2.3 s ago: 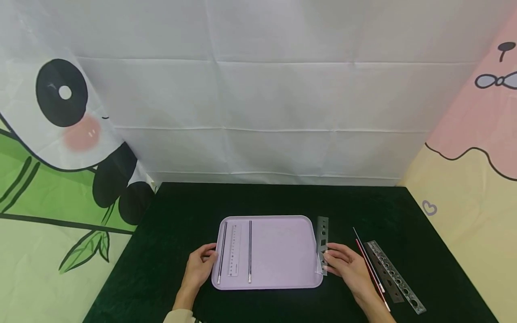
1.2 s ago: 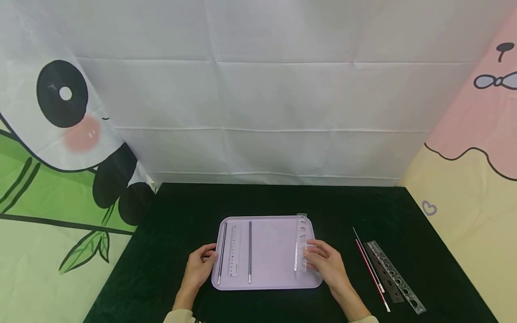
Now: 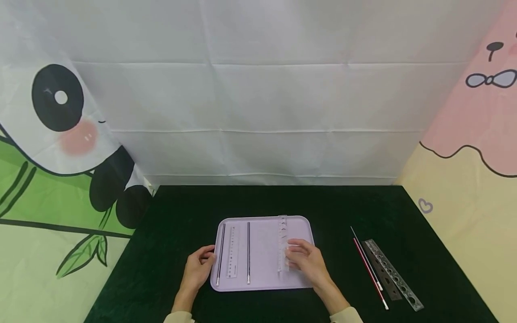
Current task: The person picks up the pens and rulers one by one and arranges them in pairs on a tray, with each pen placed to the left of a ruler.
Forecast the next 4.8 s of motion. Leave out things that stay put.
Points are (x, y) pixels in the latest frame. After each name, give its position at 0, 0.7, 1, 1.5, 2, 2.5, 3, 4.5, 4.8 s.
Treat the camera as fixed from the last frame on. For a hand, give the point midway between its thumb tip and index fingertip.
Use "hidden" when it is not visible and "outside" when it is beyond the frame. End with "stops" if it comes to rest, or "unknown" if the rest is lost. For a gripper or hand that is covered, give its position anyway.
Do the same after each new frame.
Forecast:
short clear plastic ruler: (283, 244) (275, 246) (272, 248) (267, 249) (262, 251) stops
right hand: (280, 245) (272, 247) (269, 249) (264, 250) (258, 251) stops

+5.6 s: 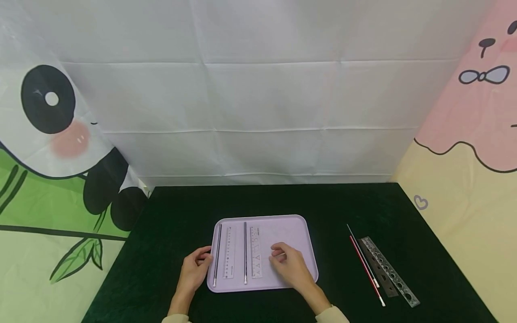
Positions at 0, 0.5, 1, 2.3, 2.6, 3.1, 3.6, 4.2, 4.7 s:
right hand: (264, 253) (273, 252) (285, 252) (311, 253) (316, 253) (328, 253) (339, 255) (353, 254) (354, 255)

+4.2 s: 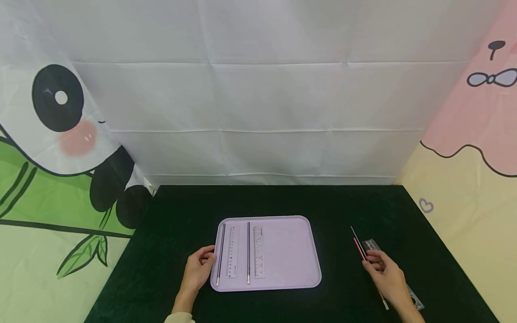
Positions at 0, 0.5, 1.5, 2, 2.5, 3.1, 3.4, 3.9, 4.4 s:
black and silver striped pencil: (367, 257) (367, 257) (366, 260) (367, 259) (360, 256) (350, 254) (344, 251) (335, 249) (324, 247)
right hand: (356, 256) (358, 257) (358, 259) (358, 257) (351, 255) (343, 252) (336, 251) (327, 248) (316, 247)

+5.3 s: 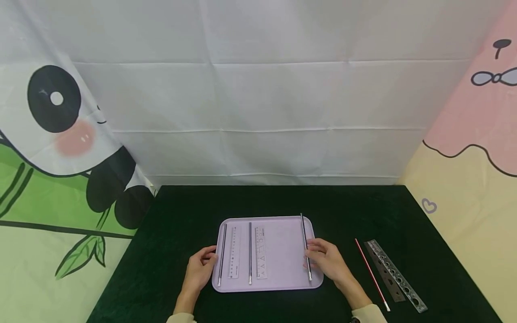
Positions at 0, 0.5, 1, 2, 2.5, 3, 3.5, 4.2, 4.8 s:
black and silver striped pencil: (306, 247) (297, 246) (289, 250) (284, 251) (282, 252) (278, 253) stops
right hand: (299, 246) (291, 246) (282, 248) (277, 252) (275, 253) (271, 253) (268, 252) stops

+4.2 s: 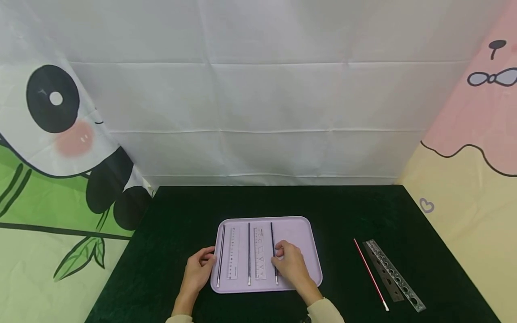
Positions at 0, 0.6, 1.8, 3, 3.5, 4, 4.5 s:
right hand: (266, 252) (265, 253) (278, 254) (299, 256) (311, 259) (323, 260) (336, 260)

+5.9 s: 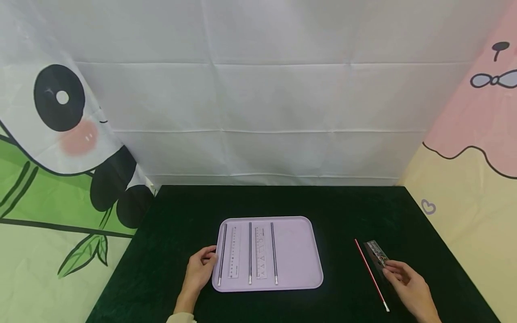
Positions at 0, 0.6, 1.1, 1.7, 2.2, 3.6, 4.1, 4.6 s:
long clear stencil ruler with circle holes: (396, 275) (396, 275) (395, 276) (394, 277) (395, 278) (369, 267) (358, 264) (348, 262)
right hand: (376, 264) (391, 268) (387, 273) (385, 276) (387, 275) (363, 266) (352, 263) (341, 260)

